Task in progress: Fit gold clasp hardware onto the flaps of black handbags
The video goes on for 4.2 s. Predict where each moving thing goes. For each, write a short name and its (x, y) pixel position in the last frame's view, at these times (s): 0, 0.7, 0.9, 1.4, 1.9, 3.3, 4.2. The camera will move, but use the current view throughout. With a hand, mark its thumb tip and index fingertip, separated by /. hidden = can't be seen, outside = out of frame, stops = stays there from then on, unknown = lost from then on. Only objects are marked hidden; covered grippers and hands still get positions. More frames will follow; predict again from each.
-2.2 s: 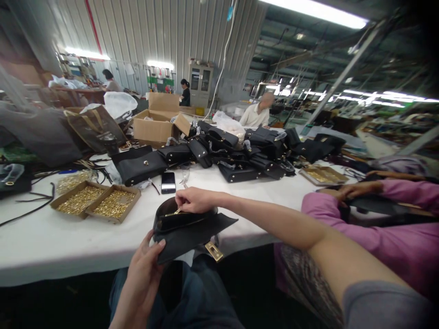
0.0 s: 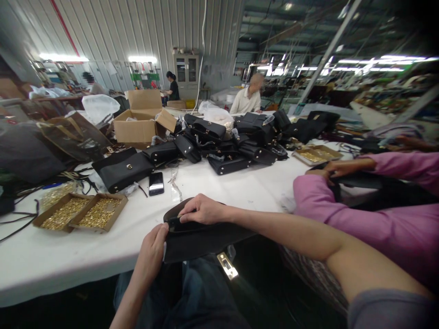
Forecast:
black handbag with gold clasp: (199, 237) (198, 242) (197, 244) (195, 255) (191, 258) (196, 254) (198, 250)
left hand: (167, 224)/(169, 237) (162, 228)/(168, 227) (161, 228)/(168, 225) (157, 233)/(165, 224) (155, 237)/(163, 228) (166, 233)/(164, 222) (163, 239)/(162, 216)
right hand: (182, 222)/(177, 221) (177, 224)/(174, 223) (175, 227)/(173, 227) (170, 230)/(164, 230) (164, 232)/(160, 234) (164, 230)/(161, 232) (170, 226)/(168, 231)

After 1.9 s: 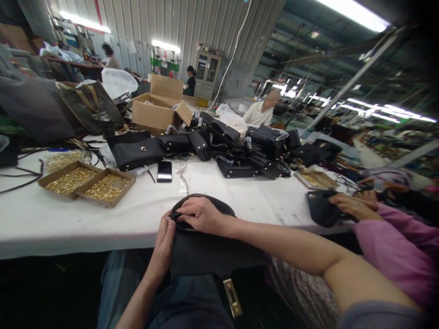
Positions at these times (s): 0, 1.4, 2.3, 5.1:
black handbag with gold clasp: (204, 247) (209, 244) (212, 240) hidden
left hand: (174, 220)/(177, 214) (184, 219)/(179, 209) (179, 224)/(179, 202) unknown
right hand: (180, 218)/(176, 218) (180, 216)/(176, 217) (187, 213)/(184, 218) (113, 185)/(113, 182)

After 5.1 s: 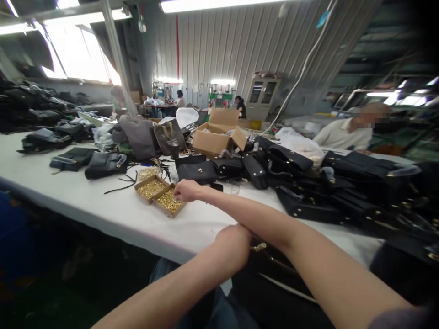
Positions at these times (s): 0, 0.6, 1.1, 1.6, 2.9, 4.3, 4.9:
black handbag with gold clasp: hidden hidden (273, 283) (281, 292) outside outside outside
right hand: (178, 201)/(178, 198) (174, 207)/(174, 205) (184, 189)/(184, 191) (260, 236)/(255, 236) (248, 277)/(246, 270) (252, 288)/(249, 279) (254, 291)/(250, 281)

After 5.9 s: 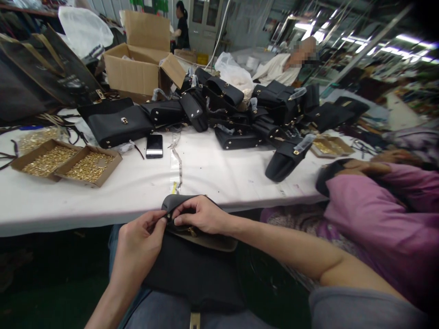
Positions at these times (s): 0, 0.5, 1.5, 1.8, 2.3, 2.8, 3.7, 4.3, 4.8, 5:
black handbag with gold clasp: (195, 256) (197, 251) (200, 245) (200, 247) (195, 247) (190, 249) stops
small gold hardware piece: (169, 217) (173, 216) (178, 210) (179, 213) (174, 210) (170, 212) (171, 212) (172, 212) hidden hidden
left hand: (166, 217)/(167, 212) (170, 215)/(169, 211) (180, 211)/(176, 205) (179, 213)/(178, 208) (175, 211)/(175, 206) (171, 211)/(173, 203) (172, 212)/(171, 208) (172, 212)/(172, 207) (170, 210)/(173, 205) (171, 207)/(173, 203)
right hand: (175, 225)/(173, 221) (176, 216)/(174, 215) (184, 209)/(183, 210) (186, 213)/(182, 212) (183, 208)/(179, 209) (177, 207)/(177, 209) (177, 210)/(176, 211) (177, 210)/(175, 212) (175, 207)/(175, 206) (176, 205)/(177, 205)

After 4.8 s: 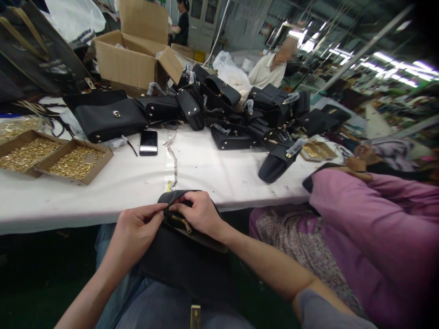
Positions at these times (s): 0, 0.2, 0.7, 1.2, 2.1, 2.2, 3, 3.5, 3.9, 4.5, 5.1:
black handbag with gold clasp: (187, 250) (187, 249) (188, 255) (193, 257) (196, 257) (195, 257) (196, 258) (196, 257) (203, 255) stops
left hand: (166, 211)/(169, 205) (167, 208)/(169, 203) (172, 205)/(176, 202) (181, 209)/(183, 202) (188, 219)/(182, 206) (183, 215)/(183, 208) (181, 217)/(183, 209) (185, 218)/(186, 211) (188, 219)/(187, 212) stops
right hand: (171, 207)/(171, 207) (172, 205)/(173, 205) (182, 218)/(176, 205) (189, 207)/(183, 202) (190, 206)/(183, 204) (188, 207)/(180, 205) (185, 216)/(188, 217) (191, 221)/(189, 214) (196, 218)/(191, 213) (202, 214)/(195, 211) (198, 211)/(194, 206)

